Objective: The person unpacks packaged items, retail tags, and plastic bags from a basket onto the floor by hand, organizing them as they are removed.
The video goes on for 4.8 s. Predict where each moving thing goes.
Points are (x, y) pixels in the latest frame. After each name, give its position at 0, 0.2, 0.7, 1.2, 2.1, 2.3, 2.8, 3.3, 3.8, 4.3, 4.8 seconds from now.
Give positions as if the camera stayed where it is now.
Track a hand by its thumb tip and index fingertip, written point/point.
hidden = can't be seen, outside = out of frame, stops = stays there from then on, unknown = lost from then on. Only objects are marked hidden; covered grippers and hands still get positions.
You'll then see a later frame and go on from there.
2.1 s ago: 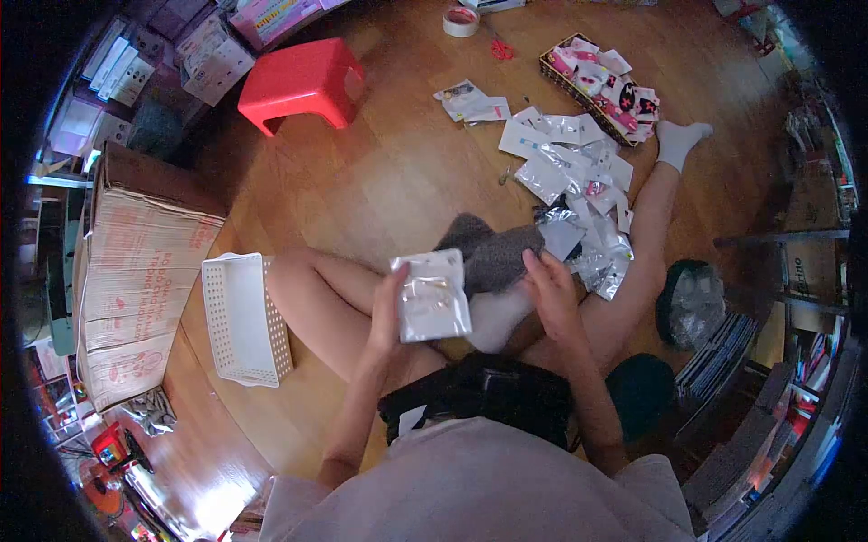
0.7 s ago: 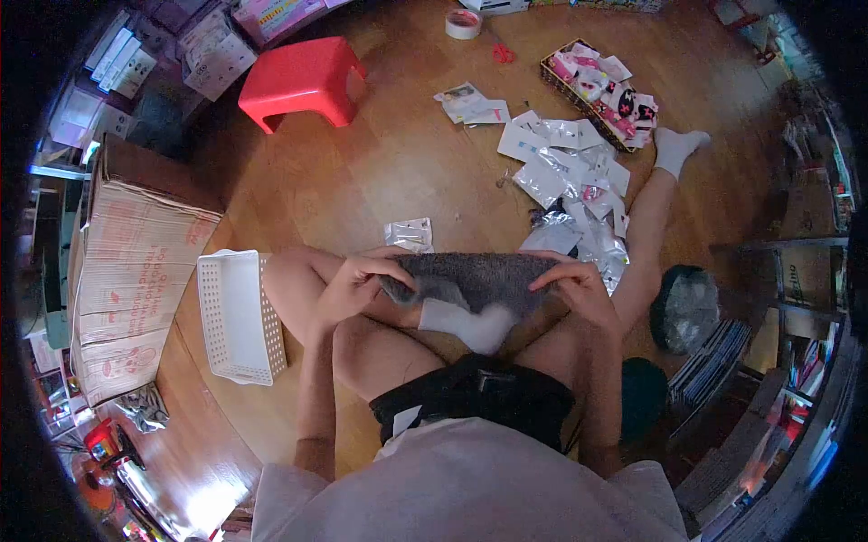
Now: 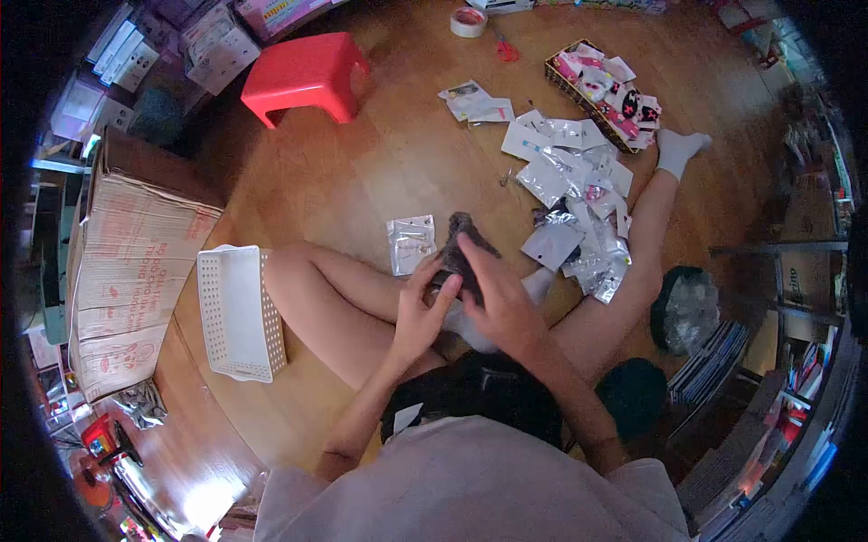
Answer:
gray cleaning cloth: (462, 255) (434, 264) (500, 282) (538, 270) (453, 236) (460, 199) (451, 211) (459, 225) (461, 236) (515, 248) (476, 229)
clear packet with pale accessory: (411, 244) (411, 244) (412, 244) (432, 224) (451, 217) (442, 224) (442, 209) (455, 212) (448, 217) (447, 213) (455, 240)
left hand: (456, 278)/(454, 257) (429, 282)/(424, 264) (397, 241)/(384, 226) (403, 225)/(400, 223) (433, 246)/(427, 247) (437, 247)/(432, 247) (432, 242)/(432, 249) (431, 243)/(425, 244) (421, 235)/(420, 242) (424, 216)/(440, 190) (438, 258)/(431, 247)
right hand: (469, 292)/(466, 240) (465, 314)/(459, 261) (506, 275)/(504, 262) (543, 264)/(547, 254) (452, 259)/(437, 224) (457, 221)/(452, 185) (447, 230)/(436, 198) (444, 243)/(441, 208) (452, 257)/(443, 223) (519, 269)/(519, 240) (471, 246)/(466, 211)

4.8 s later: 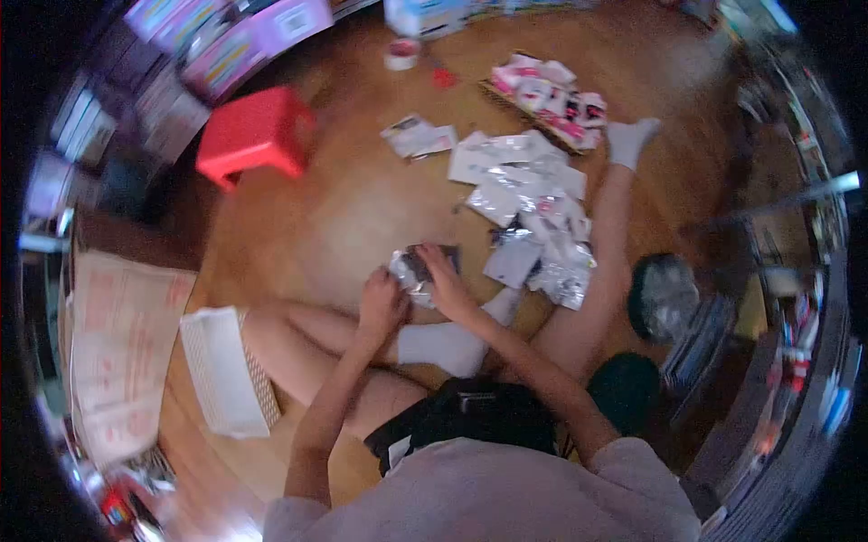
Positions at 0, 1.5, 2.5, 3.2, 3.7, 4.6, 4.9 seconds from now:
gray cleaning cloth: (434, 262) (427, 273) (475, 269) (402, 270) (390, 269) (401, 271) (412, 212)
clear packet with pale accessory: (415, 275) (410, 267) (415, 270) (398, 253) (399, 249) (398, 248) (394, 256)
left hand: (403, 295)/(394, 285) (402, 292)/(400, 261) (418, 292)/(409, 269) (382, 283)/(345, 250) (378, 283)/(338, 251) (387, 281)/(340, 251) (389, 279)/(354, 252)
right hand: (433, 279)/(421, 246) (418, 294)/(415, 256) (479, 271)/(479, 261) (407, 294)/(383, 264) (397, 292)/(374, 266) (408, 293)/(386, 268) (410, 234)/(404, 205)

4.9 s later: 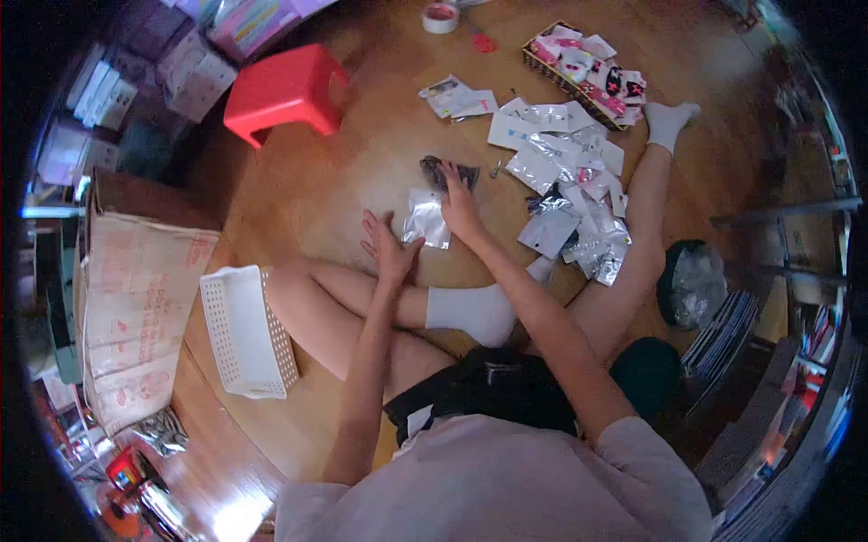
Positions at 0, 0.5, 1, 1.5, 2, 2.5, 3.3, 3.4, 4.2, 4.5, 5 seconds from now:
gray cleaning cloth: (449, 173) (516, 262) (511, 256) (510, 256) (445, 205) (419, 194) (434, 233) (432, 223) (415, 178) (418, 207) (426, 169)
clear packet with pale accessory: (427, 218) (348, 182) (303, 197) stops
clear packet with dark accessory: (445, 95) (445, 95) (445, 95) (439, 119) (430, 210) (420, 218) (428, 208) stops
left hand: (421, 241)/(386, 212) (343, 204)/(334, 198) (388, 169)/(379, 155) (441, 164)/(432, 132) (447, 269)/(434, 246) (449, 274)/(432, 246) (449, 284)/(433, 256) (450, 282)/(434, 254) (448, 276)/(431, 239) stops
right hand: (446, 196)/(441, 166) (527, 263)/(523, 251) (527, 253)/(518, 245) (524, 253)/(516, 248) (462, 233)/(446, 202) (430, 214)/(408, 189) (441, 251)/(419, 229) (438, 245)/(417, 224) (430, 194)/(405, 177) (433, 226)/(408, 213) (437, 184)/(419, 163)

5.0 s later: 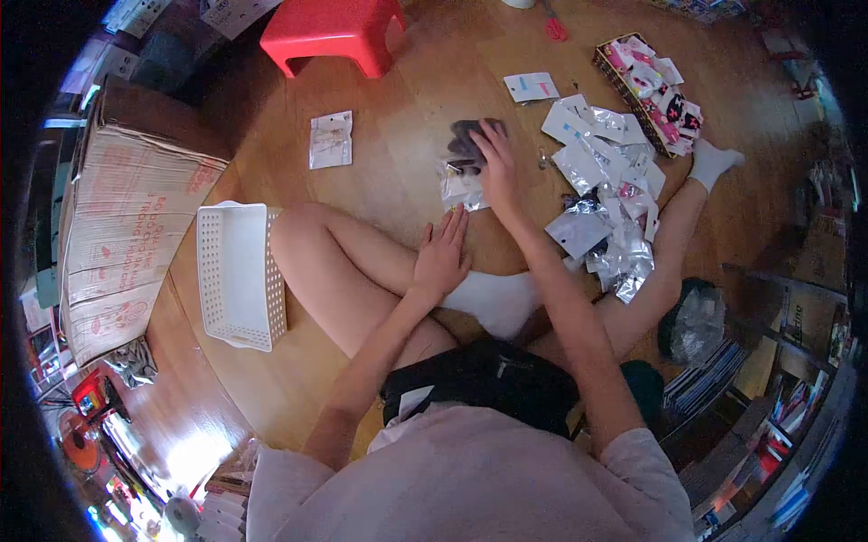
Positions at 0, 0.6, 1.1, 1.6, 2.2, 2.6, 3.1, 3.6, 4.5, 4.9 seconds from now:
gray cleaning cloth: (476, 141) (470, 122) (578, 234) (457, 206) (523, 157) (486, 171) (474, 212) (464, 170) (466, 182) (465, 154)
clear packet with dark accessory: (462, 184) (465, 181) (472, 177) (485, 193) (493, 158) (470, 190) (456, 215) (446, 204) (445, 202) (455, 198)
left hand: (469, 255)/(462, 212) (468, 246)/(463, 213) (473, 201)/(473, 199) (438, 210)/(431, 203) (469, 213)/(473, 186) (457, 226)/(463, 206) (451, 258)/(449, 237) (452, 258)/(453, 233) (453, 260)/(454, 226) (453, 259)/(457, 224)
right hand: (483, 159)/(471, 133) (487, 135)/(475, 108) (591, 249)/(592, 232) (456, 225)/(446, 197) (521, 185)/(527, 157) (494, 197)/(479, 166) (470, 242)/(463, 208) (455, 198)/(452, 162) (454, 214)/(440, 190) (457, 172)/(442, 150)

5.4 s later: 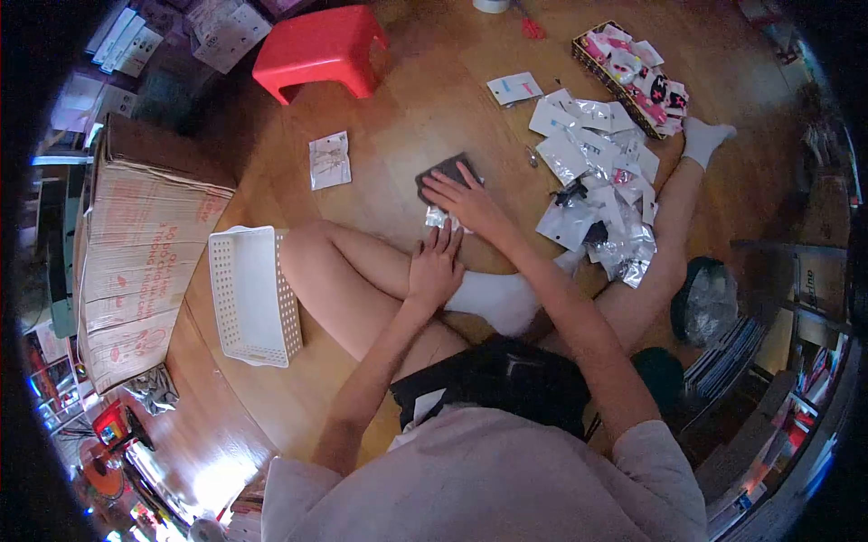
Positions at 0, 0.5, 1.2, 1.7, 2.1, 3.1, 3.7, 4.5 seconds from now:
gray cleaning cloth: (448, 183) (460, 205) (517, 246) (500, 259) (500, 256) (509, 251) (544, 216) (504, 209)
clear packet with dark accessory: (449, 206) (455, 198) (454, 218) (387, 170) (328, 169) (325, 158) stops
white packet with pink and blue items: (514, 88) (514, 88) (514, 88) (514, 88) (514, 88) (509, 99) (502, 217) (470, 214)
left hand: (458, 263)/(457, 229) (457, 262)/(453, 235) (465, 250)/(460, 230) (365, 176)/(368, 162) (312, 157)/(322, 144) (517, 136)/(515, 111) (479, 215)/(477, 209) (458, 216)/(448, 205)
right hand: (448, 204)/(428, 188) (455, 230)/(436, 211) (530, 248)/(526, 227) (516, 272)/(508, 245) (516, 270)/(508, 242) (517, 266)/(514, 239) (544, 239)/(553, 208) (479, 233)/(484, 195)

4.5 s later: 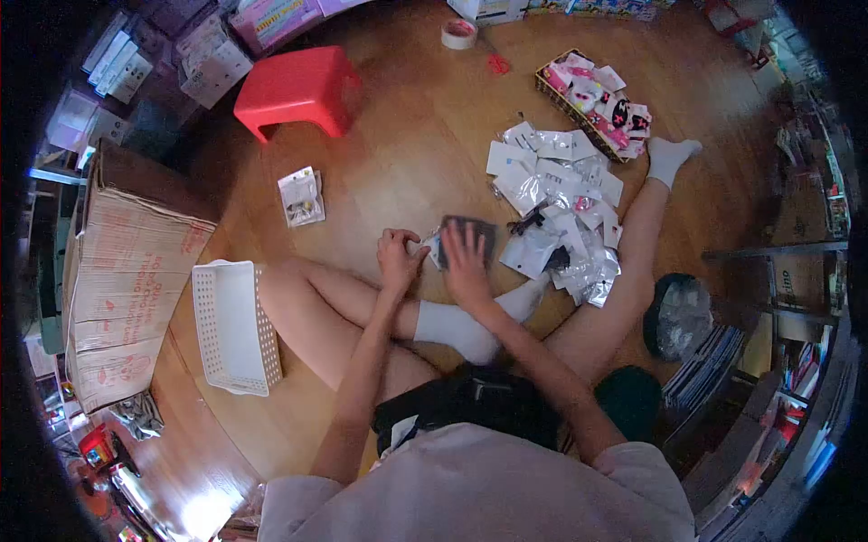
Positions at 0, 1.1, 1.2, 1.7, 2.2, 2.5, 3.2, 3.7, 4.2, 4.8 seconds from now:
gray cleaning cloth: (467, 243) (462, 230) (460, 234) (463, 242) (463, 242) (463, 242) (463, 242) (463, 242) (442, 235) (460, 209)
right hand: (445, 266)/(448, 230) (460, 250)/(451, 221) (456, 261)/(446, 226) (397, 391)/(359, 357) (403, 430)/(361, 407) (358, 346)/(321, 312) (371, 416)/(332, 390) (406, 264)/(409, 226) (443, 256)/(435, 229) (456, 231)/(450, 206)

